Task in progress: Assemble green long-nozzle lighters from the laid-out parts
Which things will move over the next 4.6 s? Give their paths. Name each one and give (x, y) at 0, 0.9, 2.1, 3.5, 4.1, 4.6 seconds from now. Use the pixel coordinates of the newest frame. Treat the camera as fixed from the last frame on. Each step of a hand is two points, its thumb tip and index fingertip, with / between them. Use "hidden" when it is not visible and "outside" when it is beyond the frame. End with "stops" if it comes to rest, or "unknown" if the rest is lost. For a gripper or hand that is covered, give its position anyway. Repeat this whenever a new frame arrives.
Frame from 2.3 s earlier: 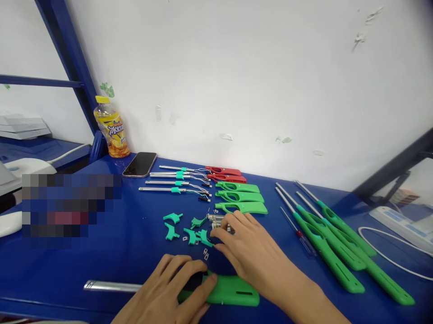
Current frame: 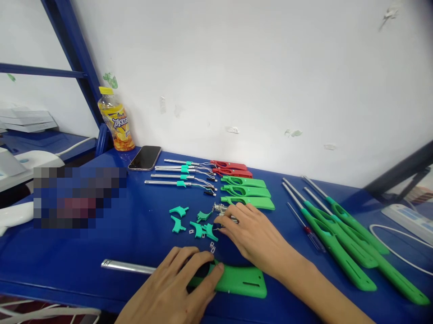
green long-nozzle lighter: (198, 274) (196, 275) (195, 275) (190, 274) stops
right hand: (223, 226)/(218, 225) (225, 227)/(219, 233) (221, 233)/(219, 241) (259, 260)/(264, 277) (260, 264)/(269, 276) (251, 267)/(269, 280)

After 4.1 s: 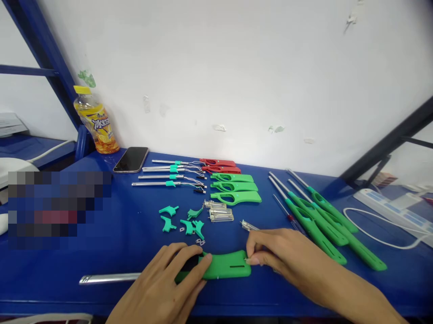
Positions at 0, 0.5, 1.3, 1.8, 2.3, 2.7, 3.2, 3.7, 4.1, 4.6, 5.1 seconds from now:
red and purple handled screwdriver: (290, 218) (290, 218) (290, 218) (287, 216) (279, 221) (264, 229) (258, 229) (255, 230) (260, 231) (266, 232) (271, 233)
right hand: (248, 253)/(256, 264) (240, 257)/(257, 268) (250, 232)/(264, 253) (294, 224)/(302, 231) unknown

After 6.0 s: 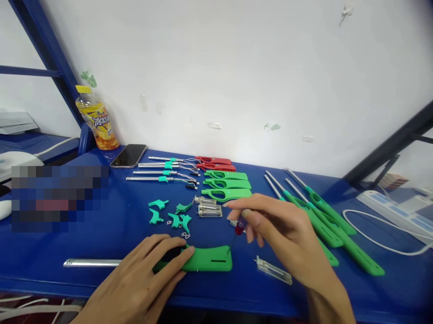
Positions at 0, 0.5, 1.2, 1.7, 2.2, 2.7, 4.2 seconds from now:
red and purple handled screwdriver: (238, 229) (241, 229) (244, 228) (247, 233) (243, 232) (242, 235) (240, 231)
right hand: (241, 215)/(225, 211) (240, 214)/(227, 210) (237, 218)/(228, 199) (238, 228)/(233, 222) (246, 223)/(228, 217) (250, 227)/(227, 209) (233, 231)/(226, 221)

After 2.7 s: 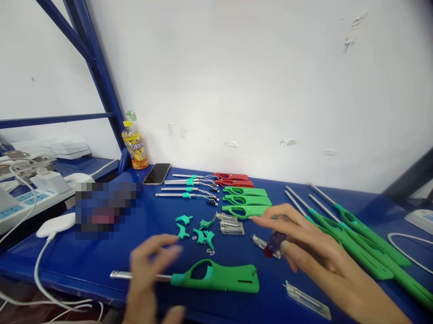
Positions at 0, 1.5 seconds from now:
right hand: (276, 243)/(252, 225) (260, 247)/(253, 236)

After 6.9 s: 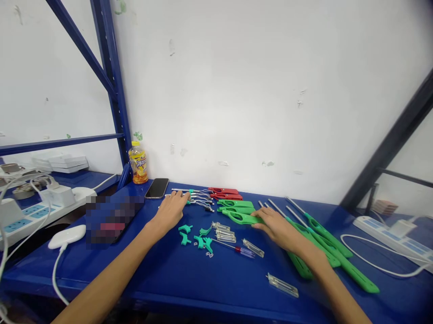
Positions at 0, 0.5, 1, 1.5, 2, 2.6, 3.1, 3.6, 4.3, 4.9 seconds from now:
green lighter casing half with inner ribs: (242, 219) (229, 276) (232, 276) (227, 277) (233, 279) stops
green lighter casing cover half: (242, 216) (228, 272) (252, 231) stops
metal nozzle tube with teal collar and wires: (183, 203) (176, 212) (178, 249) (182, 263) (185, 268) (187, 267) (189, 264) stops
left hand: (191, 208)/(189, 199) (174, 212)/(182, 206) (169, 254)/(184, 244) (183, 263)/(196, 261) (182, 272)/(200, 269) (170, 276)/(202, 268) (169, 280)/(204, 266) (169, 282)/(205, 267) (178, 272)/(206, 266) (178, 235)/(191, 235)
right hand: (253, 228)/(251, 218) (242, 283)/(236, 269) (256, 231)/(253, 224) (218, 276)/(211, 261) (224, 292)/(223, 266) (230, 286)/(233, 284) (234, 280)/(229, 283) (235, 279)/(228, 279) (239, 276)/(234, 283) (238, 278)/(233, 280)

